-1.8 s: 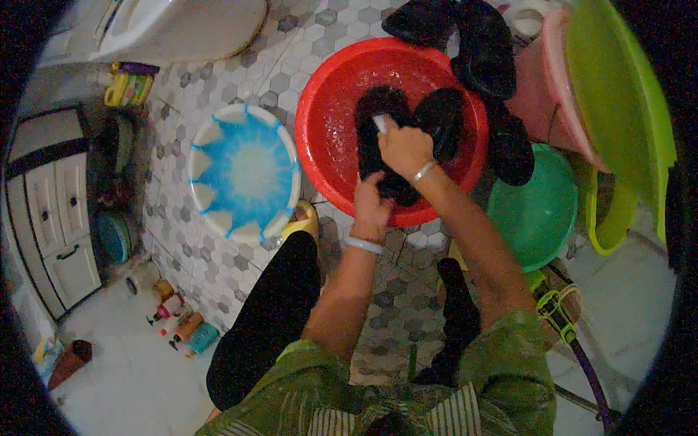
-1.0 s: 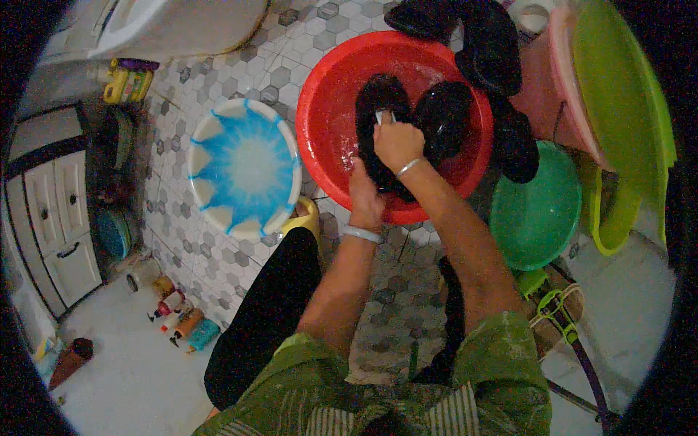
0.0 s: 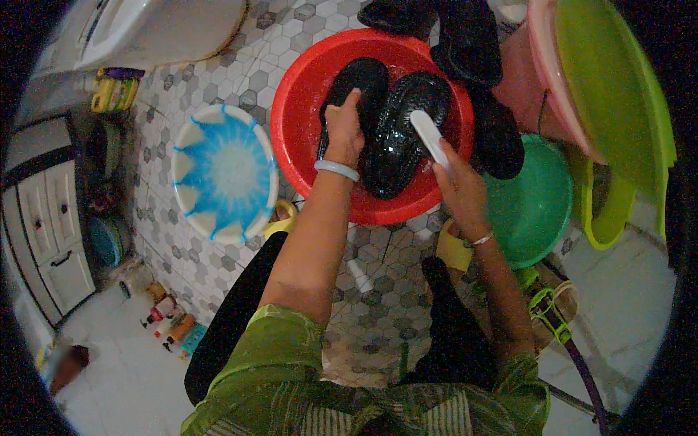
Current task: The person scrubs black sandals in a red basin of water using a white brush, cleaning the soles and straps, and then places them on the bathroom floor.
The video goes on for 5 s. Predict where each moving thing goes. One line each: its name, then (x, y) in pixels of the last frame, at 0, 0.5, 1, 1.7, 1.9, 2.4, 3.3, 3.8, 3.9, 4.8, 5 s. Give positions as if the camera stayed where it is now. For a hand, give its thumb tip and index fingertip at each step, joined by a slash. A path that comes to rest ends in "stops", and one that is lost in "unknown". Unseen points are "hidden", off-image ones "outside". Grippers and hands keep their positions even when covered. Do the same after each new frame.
black slide sandal: (353, 104) (365, 91) (375, 121) (361, 124) (368, 129) (361, 122) (350, 130) (352, 128) (355, 126) (350, 128) (350, 130)
white scrub brush: (430, 137) (443, 134) (407, 103) (450, 115) (449, 102) (450, 157) (385, 172) (394, 171) (379, 165) (394, 174) (369, 178)
left hand: (358, 92)/(354, 95) (349, 80)/(356, 78) (356, 101)/(368, 98) (382, 111)/(377, 100) (387, 122)/(374, 109) (382, 134)/(372, 107) (315, 154)/(361, 127) (324, 147)/(361, 131) (332, 145)/(373, 129) (324, 152)/(357, 136) (325, 151)/(361, 137)
right hand: (436, 167)/(443, 141) (449, 165)/(460, 135) (402, 145)/(406, 113) (447, 143)/(450, 122) (447, 128)/(447, 112) (449, 188)/(447, 159) (389, 192)/(388, 161) (397, 184)/(394, 161) (375, 179)/(374, 155) (400, 189)/(400, 167) (370, 197)/(368, 169)

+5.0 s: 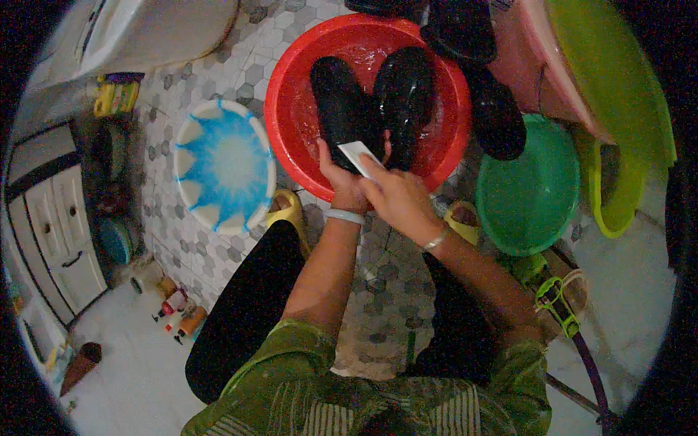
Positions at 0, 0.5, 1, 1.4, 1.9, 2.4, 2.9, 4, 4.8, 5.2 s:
black slide sandal: (346, 113) (344, 115) (341, 116) (345, 114) (330, 108) (323, 120) (338, 114) (281, 113) (253, 98) (258, 98)
white scrub brush: (361, 159) (384, 157) (357, 159) (364, 163) (415, 131) (378, 134) (378, 134) hidden hidden hidden
left hand: (321, 136)/(358, 120) (320, 138)/(352, 121) (316, 139)/(352, 123) (319, 136)/(348, 123) (330, 136)/(328, 127) (301, 146)/(325, 135) (324, 136)/(346, 118) (239, 152)/(302, 122) (207, 173)/(272, 141) (227, 162)/(323, 140)
right hand: (368, 180)/(365, 152) (394, 174)/(393, 150) (369, 182)/(368, 160) (376, 184)/(372, 158) (429, 142)/(440, 117) (359, 98)/(363, 101) (346, 169)/(350, 151) (300, 233)/(330, 179) (222, 228)/(289, 185) (240, 249)/(307, 180)

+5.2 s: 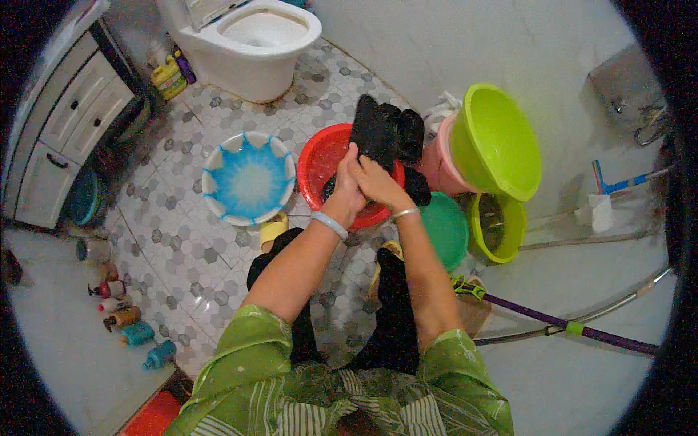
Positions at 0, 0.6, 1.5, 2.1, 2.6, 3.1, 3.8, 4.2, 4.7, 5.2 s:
black slide sandal: (373, 133) (373, 147) (350, 128) (361, 121) (376, 124) (385, 130) (364, 130) (361, 129) (368, 141) (387, 130)
left hand: (353, 143)/(378, 148) (354, 155)/(374, 159) (326, 138)/(353, 139) (346, 142)/(366, 144) (343, 139)/(367, 140) (351, 147)/(382, 153) (333, 137)/(356, 138) (337, 132)/(361, 131) (340, 142)/(364, 144) (362, 149)/(385, 150)
right hand: (349, 165)/(357, 166) (354, 175)/(357, 172) (341, 186)/(345, 166) (352, 160)/(354, 159) (348, 169)/(365, 166) (348, 154)/(350, 173) (337, 175)/(351, 160) (356, 174)/(357, 158) (354, 177)/(361, 164) (356, 163)/(366, 176)

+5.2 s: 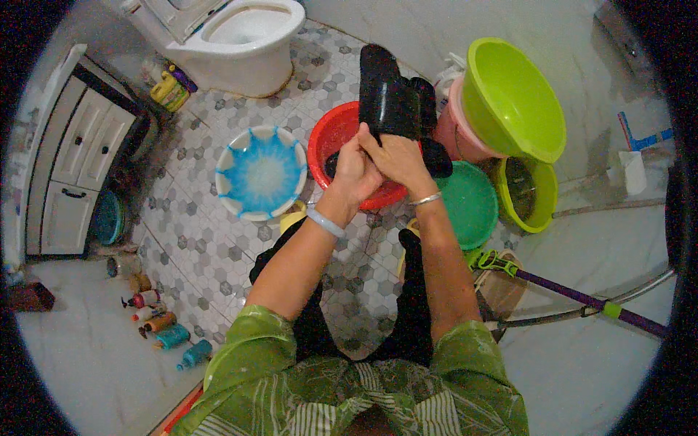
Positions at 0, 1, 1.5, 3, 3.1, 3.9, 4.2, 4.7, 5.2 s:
black slide sandal: (387, 98) (359, 94) (347, 115) (375, 100) (375, 101) (381, 104) (393, 113) (347, 144) (350, 157)
left hand: (362, 122)/(388, 119) (343, 120)/(368, 119) (345, 116)/(356, 118) (366, 135)/(348, 116) (367, 135)/(350, 116) (370, 141)/(357, 116) (379, 148)/(371, 114) (311, 112)/(283, 102) (325, 156)/(326, 151)
right hand: (358, 138)/(374, 150) (352, 150)/(371, 138) (362, 161)/(365, 148) (381, 142)/(392, 126) (381, 142)/(392, 126) (398, 146)/(415, 126) (420, 143)/(420, 112) (405, 150)/(397, 133) (399, 135)/(397, 130)

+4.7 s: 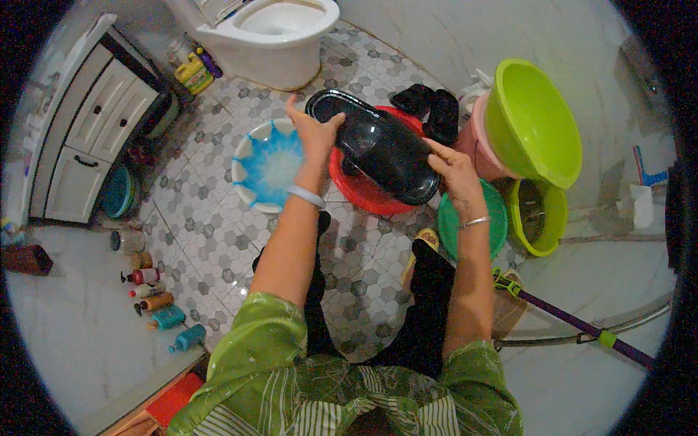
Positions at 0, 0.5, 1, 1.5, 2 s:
black slide sandal: (375, 147) (375, 161) (377, 164) (383, 180) (383, 186)
left hand: (343, 112)/(316, 99) (350, 156)/(352, 151) (365, 180)/(360, 173) (380, 191)/(372, 169) (374, 195)/(370, 174)
right hand: (430, 160)/(425, 143) (424, 145)/(423, 140) (364, 163)/(366, 164) (385, 161)/(386, 167) (377, 179)/(382, 176)

